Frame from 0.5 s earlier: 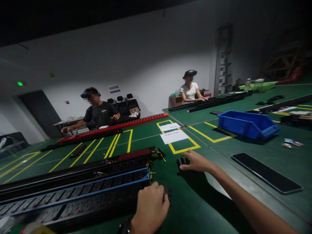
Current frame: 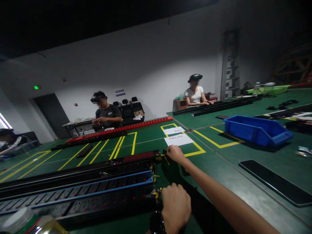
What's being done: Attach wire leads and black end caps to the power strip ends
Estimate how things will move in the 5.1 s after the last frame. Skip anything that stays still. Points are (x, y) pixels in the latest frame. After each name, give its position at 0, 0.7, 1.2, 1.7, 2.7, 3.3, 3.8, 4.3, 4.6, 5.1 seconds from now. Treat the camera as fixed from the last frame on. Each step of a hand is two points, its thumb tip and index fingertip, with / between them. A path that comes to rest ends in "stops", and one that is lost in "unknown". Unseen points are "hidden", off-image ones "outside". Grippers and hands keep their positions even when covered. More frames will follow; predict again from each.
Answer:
black end cap: hidden hidden hidden (185, 156) (191, 157) stops
yellow-green wire lead: (165, 158) (164, 158) (159, 156) (165, 157) (165, 157) (161, 156) (160, 156) (162, 157) (166, 161) (171, 171)
left hand: (182, 191)/(181, 194) (187, 195)/(182, 196) (143, 165)/(144, 167) (150, 164)/(152, 164) (167, 176)/(167, 178) (154, 173)/(154, 174) (154, 178)/(154, 177) (147, 178)/(148, 177) (149, 175)/(150, 175) (164, 183)/(165, 182)
right hand: (166, 153)/(167, 154) (164, 152)/(164, 154) (164, 159)/(159, 155) (189, 154)/(183, 152) (192, 159)/(195, 160) (167, 158)/(169, 160) (165, 160)/(166, 161) (167, 162)/(166, 163) (172, 164)/(171, 166) (178, 172)/(179, 176)

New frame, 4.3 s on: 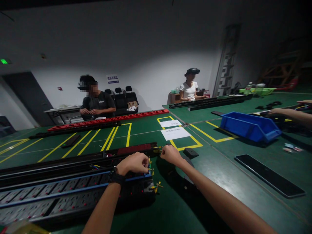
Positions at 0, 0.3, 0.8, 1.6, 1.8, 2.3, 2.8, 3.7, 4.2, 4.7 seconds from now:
yellow-green wire lead: (160, 150) (166, 155) (171, 165) (168, 170) (168, 170) (168, 170) (171, 163) stops
left hand: (144, 172)/(145, 171) (147, 168)/(147, 168) (162, 177)/(163, 176) (154, 192)/(155, 187) (157, 192)/(157, 187) (152, 188)/(153, 187) (151, 188)/(152, 187) (179, 196)/(177, 199) (170, 177)/(166, 179) (151, 174)/(150, 178)
right hand: (164, 155)/(163, 156) (169, 157)/(168, 159) (176, 165)/(176, 169) (174, 161)/(175, 166) (174, 162)/(175, 166) (174, 162)/(175, 167) (164, 189)/(157, 186) (170, 182)/(158, 175) (177, 162)/(169, 162) (178, 180)/(173, 180)

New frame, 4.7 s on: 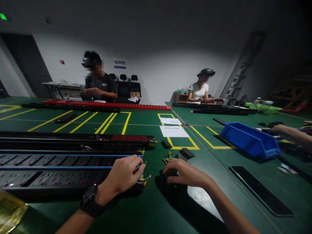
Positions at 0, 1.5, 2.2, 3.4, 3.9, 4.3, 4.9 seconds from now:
left hand: (143, 165)/(141, 169) (148, 186)/(146, 184) (147, 181)/(147, 182) (147, 181)/(147, 182) (146, 182)/(148, 182) (148, 183)/(146, 181) (145, 181)/(147, 182)
right hand: (169, 176)/(164, 175) (153, 175)/(152, 178) (153, 174)/(155, 177) stops

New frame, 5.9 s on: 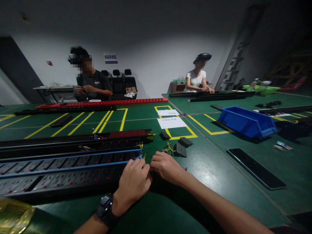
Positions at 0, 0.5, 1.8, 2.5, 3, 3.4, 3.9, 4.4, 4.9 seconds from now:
left hand: (145, 172)/(147, 174) (148, 171)/(146, 174) (144, 167)/(144, 167) (142, 165)/(142, 168) (142, 167)/(142, 170) (142, 166)/(143, 169) (143, 166)/(142, 172) (145, 169)/(144, 172) (144, 172)/(143, 172)
right hand: (150, 167)/(154, 172) (171, 163)/(170, 165) (149, 162)/(149, 160) (156, 170)/(151, 170) stops

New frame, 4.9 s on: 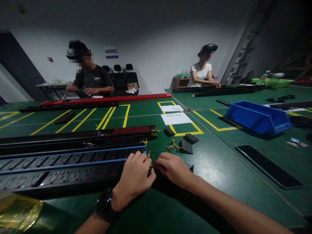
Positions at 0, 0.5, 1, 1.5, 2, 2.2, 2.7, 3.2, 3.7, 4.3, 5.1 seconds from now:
black end cap: (191, 168) (191, 168) (191, 168) (191, 168) (191, 168) (191, 168) (191, 168) (191, 168) (187, 170) (174, 168) (166, 168)
right hand: (159, 165)/(157, 168) (158, 165)/(157, 167) (156, 165)/(158, 165) (156, 165)/(160, 166) (159, 167)/(161, 169) (160, 167)/(160, 168) (161, 168)/(161, 169) (185, 157)/(188, 161) (194, 171)/(192, 167) (174, 169)/(176, 163) (169, 174)/(164, 163)

